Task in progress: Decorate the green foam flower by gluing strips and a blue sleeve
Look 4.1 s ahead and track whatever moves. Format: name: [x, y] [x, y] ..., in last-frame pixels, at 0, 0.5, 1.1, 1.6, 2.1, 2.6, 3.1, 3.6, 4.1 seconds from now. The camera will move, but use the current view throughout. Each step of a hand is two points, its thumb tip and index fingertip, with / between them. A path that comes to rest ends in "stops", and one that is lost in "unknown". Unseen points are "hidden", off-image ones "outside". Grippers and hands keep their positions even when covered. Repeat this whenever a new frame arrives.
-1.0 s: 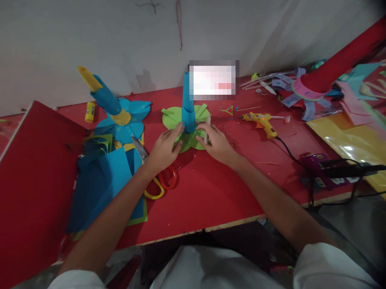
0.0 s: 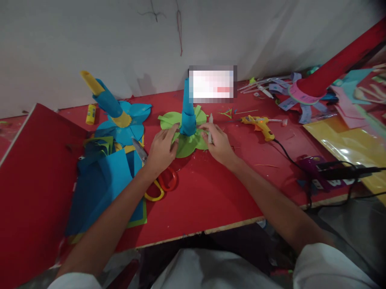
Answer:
white pen: [210, 128] [213, 137] [210, 131] [217, 128] [206, 135] stops
left hand: [177, 140]/[181, 124] [188, 153]/[195, 150] [187, 153]/[195, 151] [185, 153]/[196, 150] [183, 153]/[194, 150] stops
right hand: [201, 133]/[197, 130] [201, 133]/[199, 137] [201, 132]/[202, 133] [209, 125]/[204, 126] [197, 137]/[199, 137] [197, 136]/[197, 138] [197, 135]/[198, 137] [200, 135]/[201, 136] [199, 138]/[199, 140]

